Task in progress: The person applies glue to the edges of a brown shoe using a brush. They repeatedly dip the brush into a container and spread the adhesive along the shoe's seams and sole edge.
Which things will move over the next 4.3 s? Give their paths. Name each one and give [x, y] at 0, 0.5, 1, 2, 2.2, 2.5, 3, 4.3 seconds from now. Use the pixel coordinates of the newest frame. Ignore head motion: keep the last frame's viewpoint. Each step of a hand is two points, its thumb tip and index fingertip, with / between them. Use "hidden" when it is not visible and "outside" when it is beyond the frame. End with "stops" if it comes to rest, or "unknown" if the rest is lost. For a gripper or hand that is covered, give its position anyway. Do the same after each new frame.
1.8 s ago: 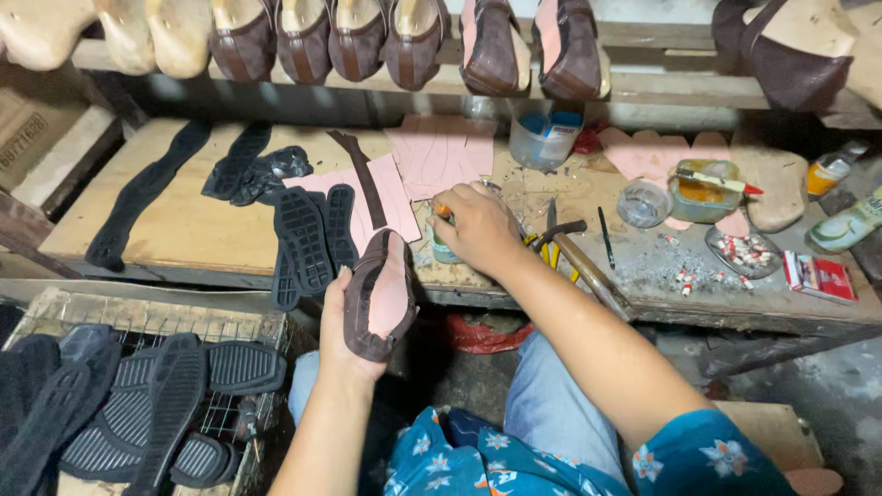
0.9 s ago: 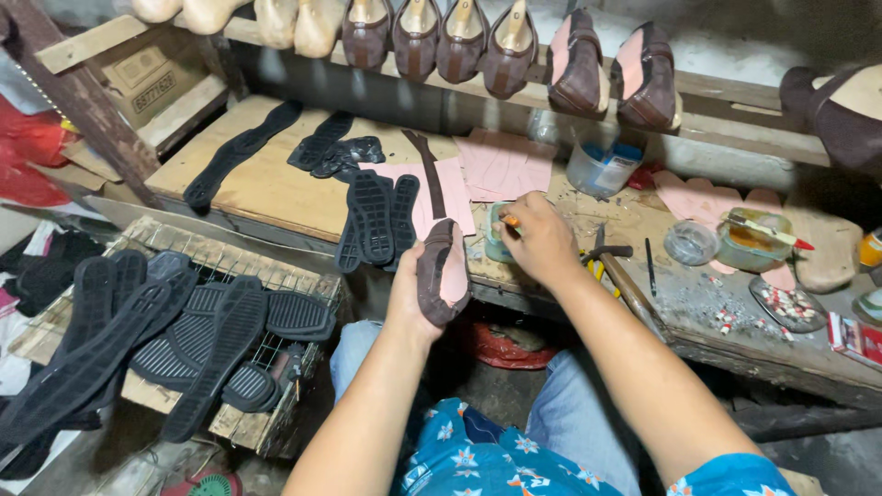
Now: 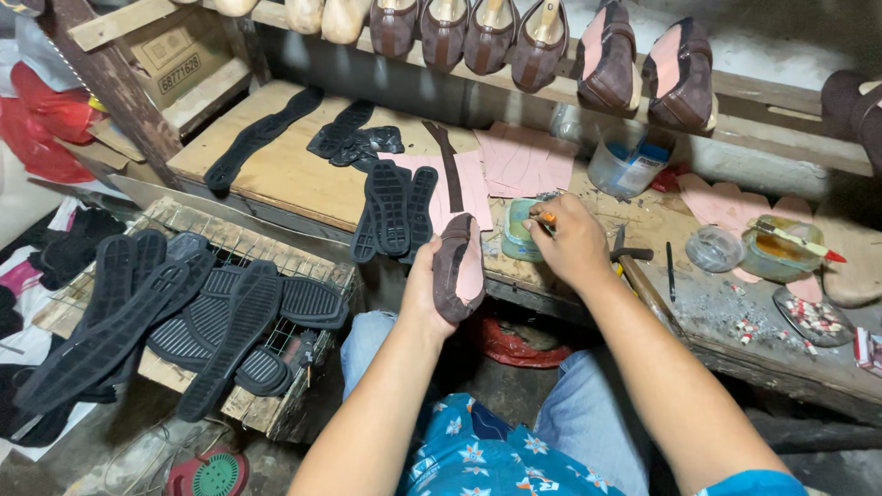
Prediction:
brown suede shoe with pink underside on a last: [458, 267] [464, 277] [454, 268] [447, 252] [448, 244] [446, 241] [445, 236] [435, 235]
glue brush with orange-tipped handle: [542, 222] [559, 214] [529, 205] [565, 209] [543, 235] [523, 253] [529, 240] [514, 281]
left hand: [437, 240]/[461, 234] [441, 245]/[466, 239] [432, 243]/[459, 239] [421, 234]/[453, 219] [419, 224]/[455, 206] [420, 216]/[456, 201] [417, 222]/[458, 201] [412, 213]/[441, 200]
right hand: [528, 224]/[536, 215] [542, 223]/[553, 212] [518, 220]/[531, 208] [542, 211]/[537, 214] [519, 244]/[519, 231] [493, 262]/[497, 247] [500, 252]/[498, 238] [484, 289]/[486, 269]

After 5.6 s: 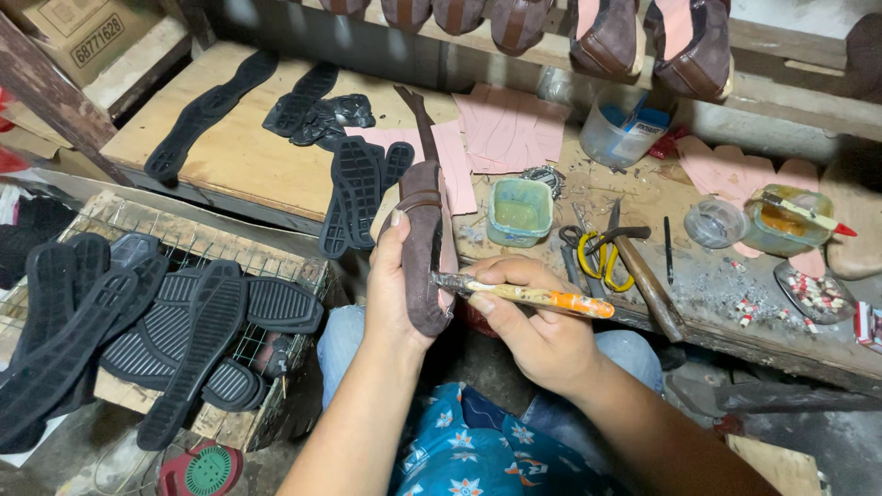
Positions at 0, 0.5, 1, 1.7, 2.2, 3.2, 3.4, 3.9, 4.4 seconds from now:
brown suede shoe with pink underside on a last: [423, 248] [427, 253] [430, 255] [427, 258] [426, 258] [437, 266] stops
glue brush with orange-tipped handle: [522, 293] [541, 307] [533, 310] [530, 332] [529, 344] [539, 354] [529, 351] [531, 353] [540, 360]
left hand: [395, 218]/[423, 209] [400, 233]/[436, 216] [408, 221]/[436, 218] [405, 229]/[429, 219] [402, 227]/[429, 221] [406, 229]/[444, 213] stops
right hand: [485, 302]/[484, 279] [501, 311]/[501, 288] [494, 313]/[494, 291] [488, 334]/[491, 308] [487, 345]/[491, 320] [496, 351]/[496, 329] [490, 348]/[490, 328] [491, 352]/[491, 332] [500, 358]/[502, 343]

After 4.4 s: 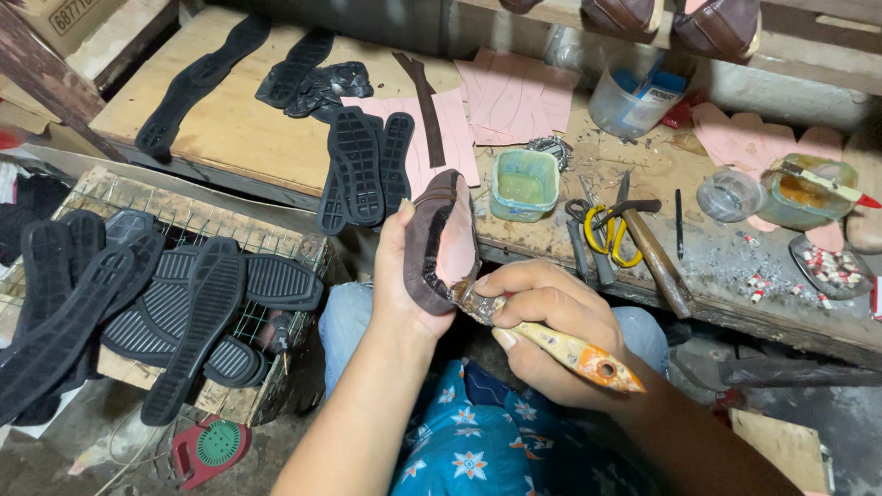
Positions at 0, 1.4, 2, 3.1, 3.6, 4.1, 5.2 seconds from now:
brown suede shoe with pink underside on a last: [440, 241] [452, 236] [452, 237] [444, 225] [414, 232] [416, 247] [446, 256]
glue brush with orange-tipped handle: [547, 338] [566, 294] [572, 258] [593, 178] [569, 181] [551, 155] [580, 174]
left hand: [405, 201]/[448, 185] [433, 214]/[447, 197] [430, 218]/[448, 193] [377, 220]/[463, 229] [425, 266]/[403, 209] [434, 285]/[405, 212] [457, 316]/[443, 191]
right hand: [505, 335]/[508, 320] [516, 314]/[525, 290] [520, 268]/[531, 247] [544, 264]/[591, 147] [530, 285]/[572, 147] [529, 159]/[537, 164] [580, 159]/[555, 172]

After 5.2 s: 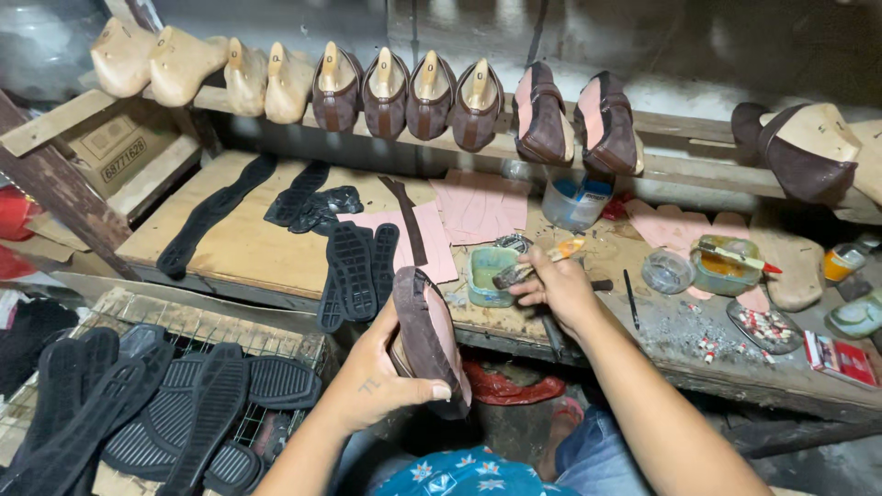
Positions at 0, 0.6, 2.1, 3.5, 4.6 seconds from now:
brown suede shoe with pink underside on a last: [430, 342] [438, 324] [430, 320] [429, 327] [436, 344]
glue brush with orange-tipped handle: [539, 263] [537, 263] [533, 283] [526, 310] [515, 328]
left hand: [442, 394]/[423, 288] [455, 378]/[434, 274] [451, 375]/[417, 269] [454, 383]/[419, 277] [459, 385]/[421, 279]
right hand: [536, 251]/[519, 262] [510, 273]/[499, 252] [494, 297]/[489, 269] [488, 315]/[481, 291] [484, 331]/[476, 307]

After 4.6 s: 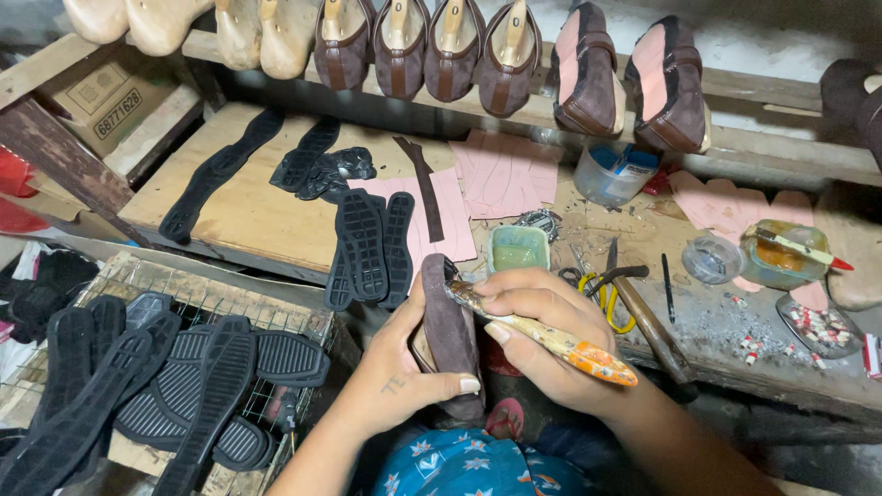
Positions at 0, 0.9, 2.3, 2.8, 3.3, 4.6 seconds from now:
brown suede shoe with pink underside on a last: [449, 339] [455, 346] [462, 354] [466, 359] [474, 363] [460, 364]
glue brush with orange-tipped handle: [542, 335] [541, 331] [559, 303] [554, 351] [561, 308] [579, 321]
left hand: [473, 388]/[436, 264] [475, 392]/[443, 268] [473, 389]/[457, 275] [472, 377]/[436, 261] [483, 384]/[446, 255] [457, 375]/[433, 267]
right hand: [506, 334]/[497, 308] [500, 329]/[495, 303] [510, 321]/[504, 295] [502, 347]/[501, 316] [512, 308]/[506, 280] [525, 343]/[517, 327]

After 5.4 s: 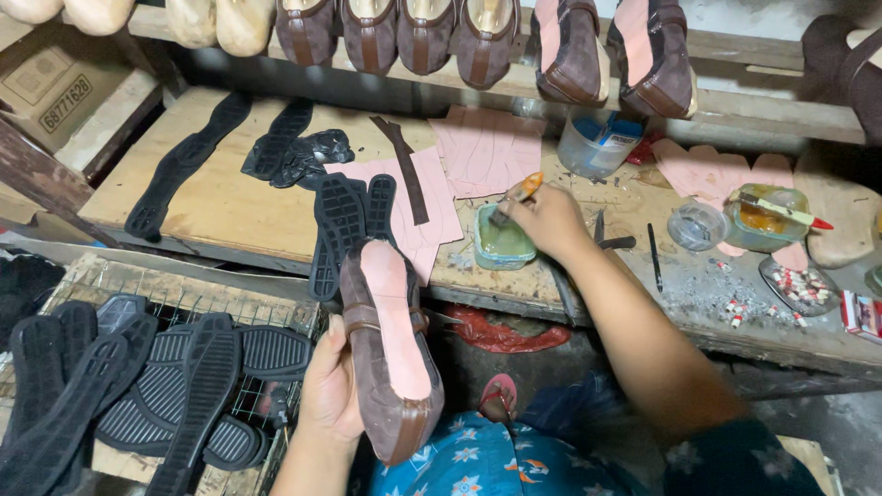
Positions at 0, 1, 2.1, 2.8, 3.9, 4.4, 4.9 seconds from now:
brown suede shoe with pink underside on a last: [390, 350] [449, 323] stops
glue brush with orange-tipped handle: [515, 198] [560, 188] [561, 232] [570, 242] [553, 321] [574, 253] [561, 264]
left hand: [330, 314]/[383, 298] [427, 344]/[429, 264] [438, 347]/[425, 259] [438, 355]/[424, 265] [424, 325]/[422, 264] [442, 341]/[429, 263] [433, 322]/[421, 259]
right hand: [501, 208]/[511, 200] [558, 186]/[542, 188] [528, 246]/[529, 223] [533, 252]/[536, 228] [515, 319]/[522, 297] [535, 263]/[540, 236] [524, 276]/[525, 250]

